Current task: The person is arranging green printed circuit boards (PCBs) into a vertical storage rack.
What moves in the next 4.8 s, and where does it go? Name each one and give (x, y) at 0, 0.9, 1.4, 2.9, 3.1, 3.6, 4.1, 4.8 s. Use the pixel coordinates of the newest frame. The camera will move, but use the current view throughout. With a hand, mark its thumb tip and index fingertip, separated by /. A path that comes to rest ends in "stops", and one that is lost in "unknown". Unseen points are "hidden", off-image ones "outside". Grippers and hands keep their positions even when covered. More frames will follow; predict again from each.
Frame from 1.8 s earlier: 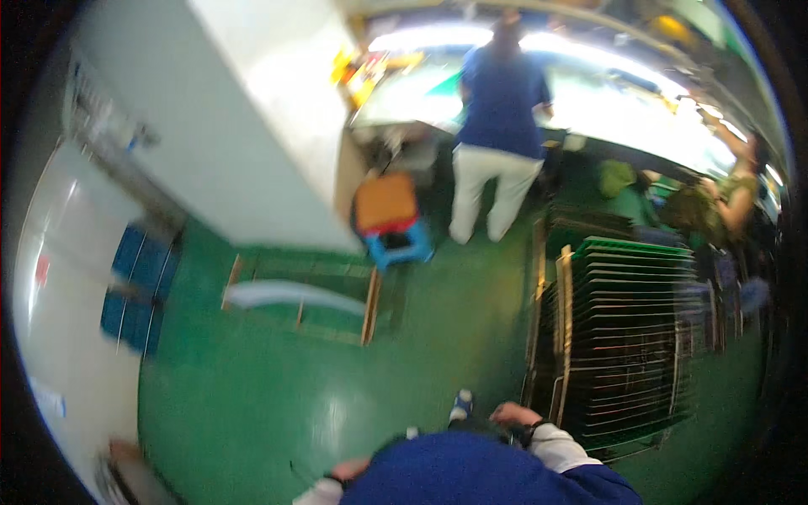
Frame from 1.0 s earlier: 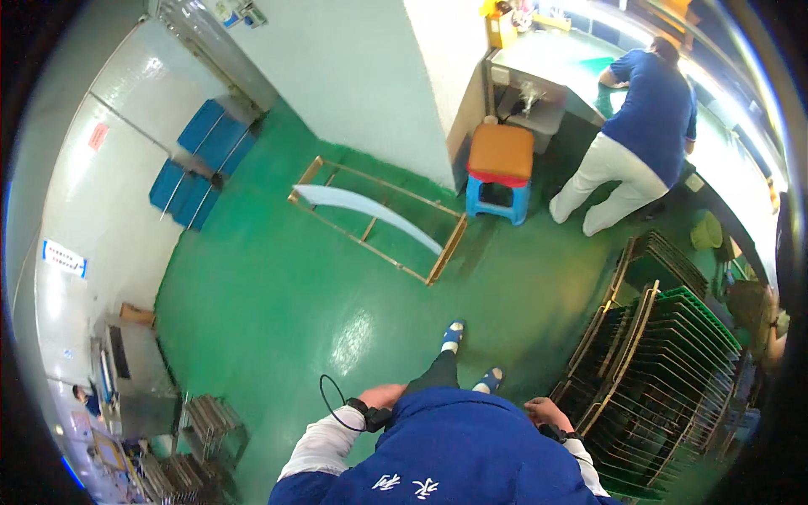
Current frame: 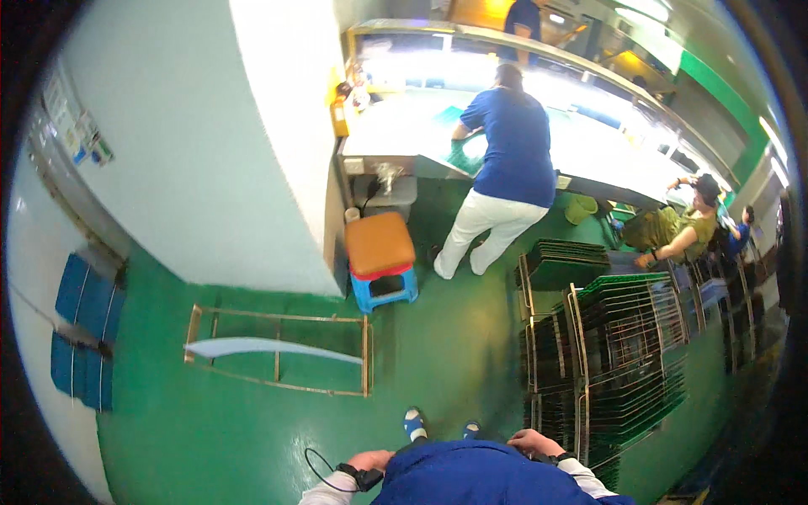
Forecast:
left hand: (396, 470)/(400, 463) (416, 451)/(414, 445) (434, 439)/(430, 429) (490, 401)/(487, 389) (501, 385)/(495, 378) (500, 368)/(493, 369) (509, 364)/(502, 361) (513, 358)/(508, 355)
right hand: (507, 444)/(510, 444) (587, 373)/(588, 371) (629, 373)/(642, 368) (626, 379)/(631, 378) stops

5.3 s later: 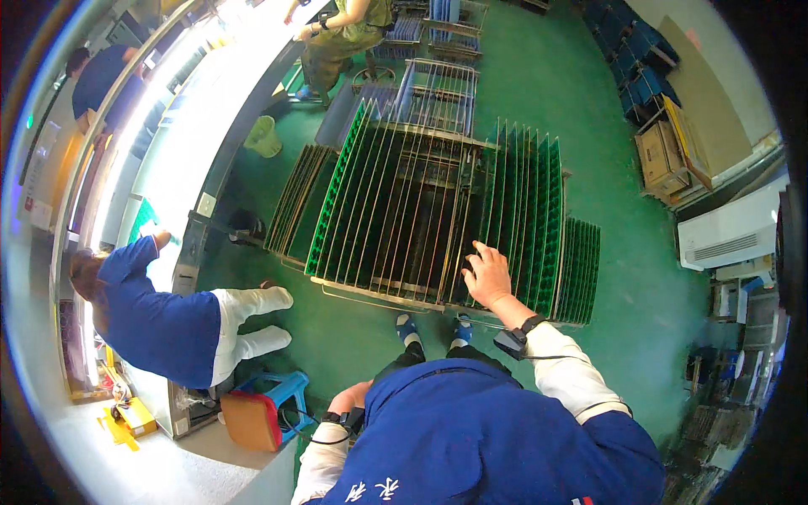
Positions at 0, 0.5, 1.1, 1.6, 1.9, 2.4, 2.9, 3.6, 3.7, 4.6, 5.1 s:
left hand: (383, 395)/(381, 386) (400, 397)/(394, 387) (407, 389)/(402, 382) (377, 381)/(375, 369) (363, 374)/(361, 364) (363, 376)/(362, 368) (370, 382)/(370, 373) (380, 391)/(384, 379) (385, 393)/(390, 380) (398, 391)/(396, 383) (383, 392)/(382, 386)
right hand: (468, 272)/(472, 258) (473, 273)/(481, 251) (535, 249)/(548, 230) (522, 253)/(533, 239) (522, 255)/(534, 242) (520, 255)/(531, 243) (522, 255)/(532, 244) (524, 253)/(535, 243) (536, 248)/(546, 237) (546, 251)/(552, 248) (545, 255)/(551, 250)

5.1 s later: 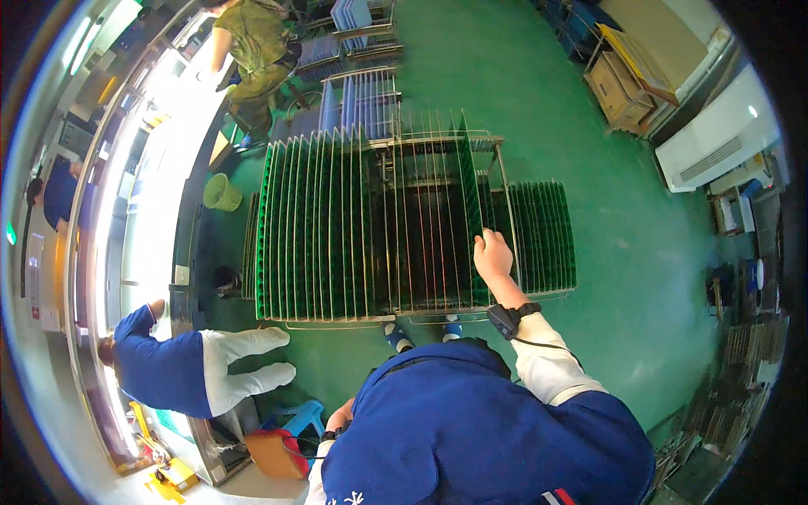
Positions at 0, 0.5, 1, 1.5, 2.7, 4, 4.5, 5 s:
left hand: (362, 408)/(363, 401) (360, 409)/(359, 401) (370, 411)/(369, 402) (390, 408)/(385, 400) (389, 406)/(386, 400) (410, 410)/(410, 404) (401, 396)/(400, 387) (387, 388)/(388, 381)
right hand: (479, 238)/(485, 231) (476, 239)/(481, 236) (475, 238)/(481, 242) (478, 233)/(487, 239) (485, 221)/(496, 219) (484, 209)/(491, 205) (485, 213)/(496, 206) (487, 208)/(497, 204)

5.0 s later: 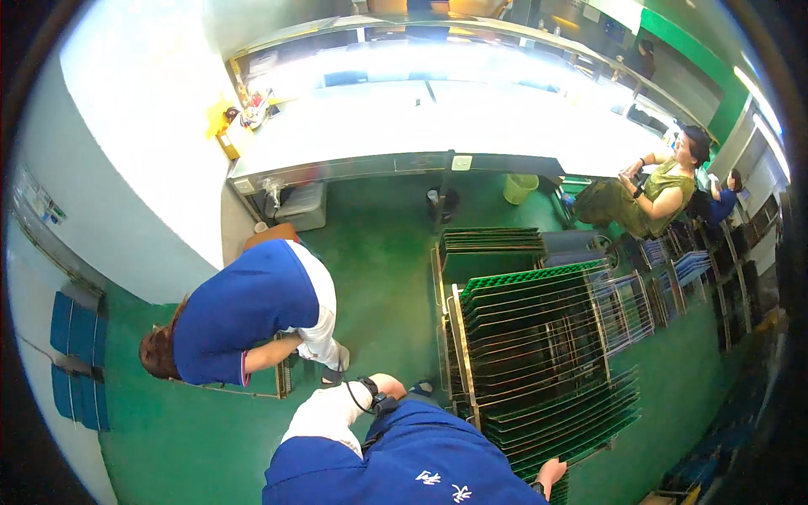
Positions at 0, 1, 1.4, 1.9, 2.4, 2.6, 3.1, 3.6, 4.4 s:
left hand: (397, 404)/(401, 403) (390, 409)/(393, 408) (384, 430)/(384, 426) (387, 438)/(384, 433) (388, 430)/(389, 423) (390, 430)/(390, 423) (380, 441)/(380, 432) (376, 424)/(376, 416) unknown

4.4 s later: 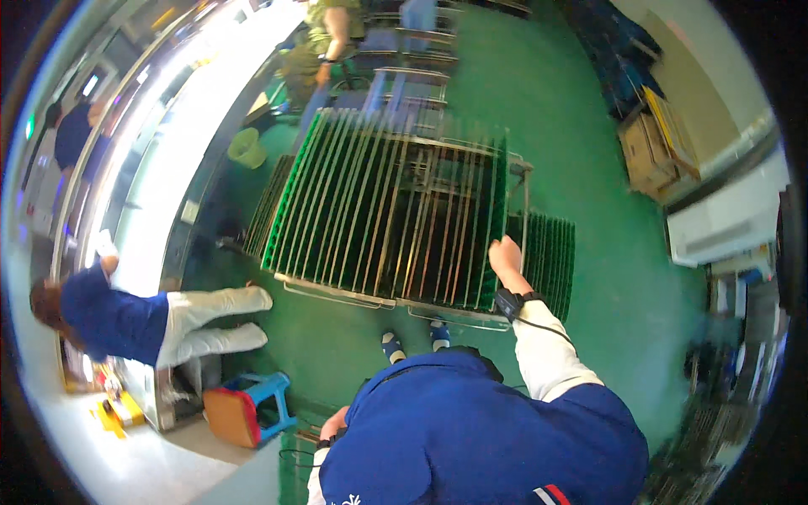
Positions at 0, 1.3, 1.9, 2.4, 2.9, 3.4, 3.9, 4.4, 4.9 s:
right hand: (494, 240)/(499, 244) (485, 241)/(486, 244) (485, 241)/(487, 244) (489, 242)/(493, 243) (494, 240)/(502, 236) (500, 234)/(513, 239) (499, 243)/(512, 247) (491, 229)/(508, 214) (487, 235)/(504, 225)

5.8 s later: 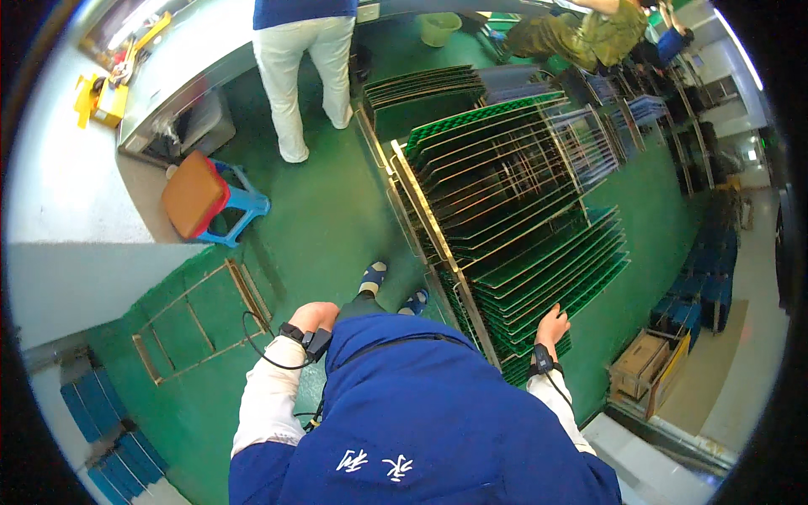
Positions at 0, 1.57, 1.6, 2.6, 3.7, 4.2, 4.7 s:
green printed circuit board panel: (568, 303) (568, 303) (568, 303) (570, 304) (675, 326) (641, 262) (610, 233)
left hand: (337, 330)/(331, 324) (340, 330)/(331, 326) (339, 331)/(330, 327) (338, 329)/(330, 325) (347, 302)/(340, 296) (340, 306)/(336, 300) (339, 301)/(334, 296)
right hand: (558, 304)/(563, 312) (571, 297)/(572, 302) (570, 296)/(571, 301) (569, 300)/(573, 303) (708, 403)/(709, 395) (698, 316)/(696, 309) (660, 258)/(654, 260)

